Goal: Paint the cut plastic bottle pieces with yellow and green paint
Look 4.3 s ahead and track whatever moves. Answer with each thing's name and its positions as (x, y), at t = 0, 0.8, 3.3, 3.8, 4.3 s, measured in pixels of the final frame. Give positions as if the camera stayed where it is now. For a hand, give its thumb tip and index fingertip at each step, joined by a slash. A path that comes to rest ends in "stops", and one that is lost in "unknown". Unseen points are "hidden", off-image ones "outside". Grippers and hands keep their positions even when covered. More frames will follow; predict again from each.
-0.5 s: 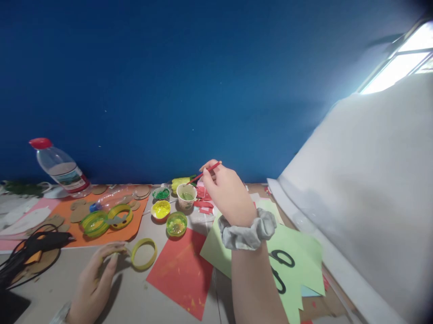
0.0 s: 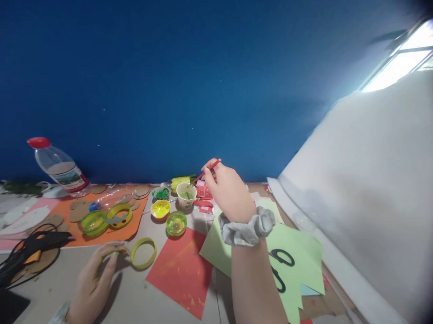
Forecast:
red paintbrush: (205, 172) (214, 166) (195, 187) (237, 220) (215, 243)
left hand: (113, 256)/(122, 251) (101, 261)/(118, 257) unknown
right hand: (207, 167)/(203, 175) (217, 158)/(210, 167) (204, 178)/(198, 184) (250, 207)/(243, 215) (224, 236)/(219, 242)

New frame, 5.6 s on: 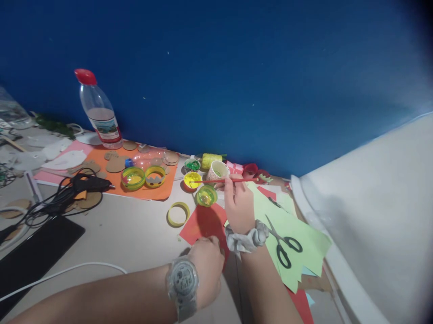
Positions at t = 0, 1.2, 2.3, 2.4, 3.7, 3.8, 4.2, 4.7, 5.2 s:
red paintbrush: (221, 181) (231, 183) (242, 188) (236, 187) (250, 185) (258, 185) (269, 222) (259, 225) (263, 233)
right hand: (227, 179)/(221, 182) (237, 182)/(229, 184) (246, 187)/(235, 188) (241, 187)/(232, 189) (277, 178)/(269, 186) (286, 179)/(276, 186) (292, 218)/(285, 223) (278, 222)/(272, 228) (280, 233)/(270, 235)

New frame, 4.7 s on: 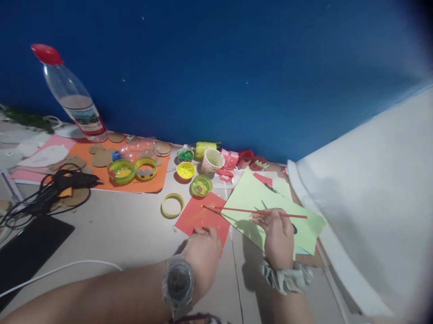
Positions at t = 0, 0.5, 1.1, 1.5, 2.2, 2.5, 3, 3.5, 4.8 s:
red paintbrush: (254, 212) (258, 218) (260, 224) (260, 226) (261, 230) (261, 231) (275, 221) (260, 218) (262, 241)
right hand: (273, 207)/(267, 213) (275, 218)/(265, 220) (271, 224)/(264, 229) (271, 224)/(262, 228) (270, 227)/(262, 231) (270, 228)/(261, 232) (296, 218)/(285, 225) (278, 213)/(268, 221) (265, 238)/(254, 240)

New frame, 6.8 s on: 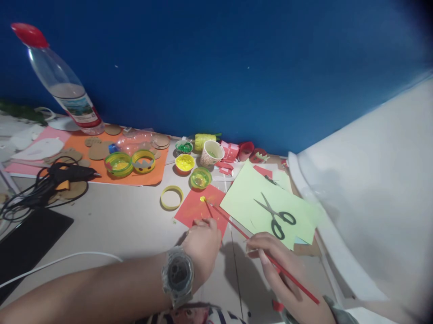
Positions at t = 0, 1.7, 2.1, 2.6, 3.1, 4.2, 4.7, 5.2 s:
red paintbrush: (258, 248) (257, 244) (272, 240) (303, 238) (275, 243) (267, 239) (283, 246) (296, 246)
yellow painted plastic ring: (171, 197) (171, 197) (171, 197) (171, 197) (167, 194) (172, 189) (173, 188) (158, 195)
right hand: (262, 252)/(249, 250) (260, 248)/(251, 250) (274, 244)/(265, 243) (315, 237)/(301, 237) (287, 238)/(273, 241) (270, 235)/(259, 235) (290, 243)/(276, 242) (303, 243)/(285, 243)

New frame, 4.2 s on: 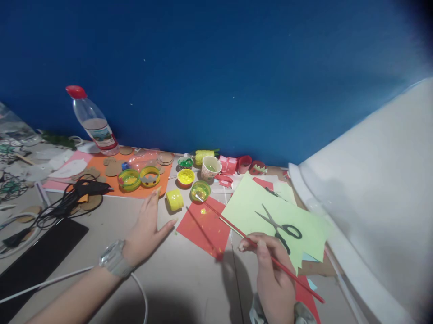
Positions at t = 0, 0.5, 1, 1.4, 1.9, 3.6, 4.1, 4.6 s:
red paintbrush: (257, 246) (274, 254) (286, 254) (305, 252) (325, 253) (382, 195) (284, 235) (271, 232)
yellow painted plastic ring: (174, 201) (175, 200) (161, 206) (167, 198) (165, 192) stops
clear cut plastic bottle piece: hidden hidden hidden hidden hidden (326, 196) (218, 237) (218, 232)
left hand: (172, 216)/(159, 190) (177, 208)/(171, 193) (151, 209)/(165, 199) (167, 209)/(175, 195) (129, 165)/(170, 165) unknown
right hand: (259, 241)/(250, 243) (280, 250)/(269, 251) (291, 250)/(277, 252) (324, 258)/(300, 250) (338, 253)/(315, 247) (339, 207)/(348, 219) (255, 249)/(274, 281) (244, 244)/(259, 273)

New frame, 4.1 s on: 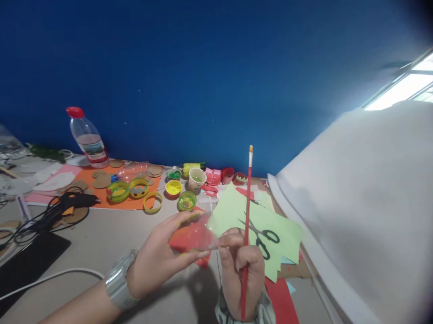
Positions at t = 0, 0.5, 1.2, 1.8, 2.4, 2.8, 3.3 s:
red paintbrush: (247, 229) (240, 229) (234, 232) (222, 262) (224, 265) (225, 267) (227, 269)
clear cut plastic bottle piece: (196, 236) (198, 233) (179, 220) (171, 224) (172, 225) (172, 225) (176, 227)
left hand: (204, 250)/(201, 213) (180, 238)/(178, 214) (176, 218)/(175, 222) (169, 215)/(168, 217) (169, 217)/(168, 219) (170, 216)/(169, 218) (175, 217)/(172, 222)
right hand: (225, 243)/(239, 268) (219, 242)/(230, 265) (233, 253)/(230, 229) (245, 287)/(224, 264) unknown

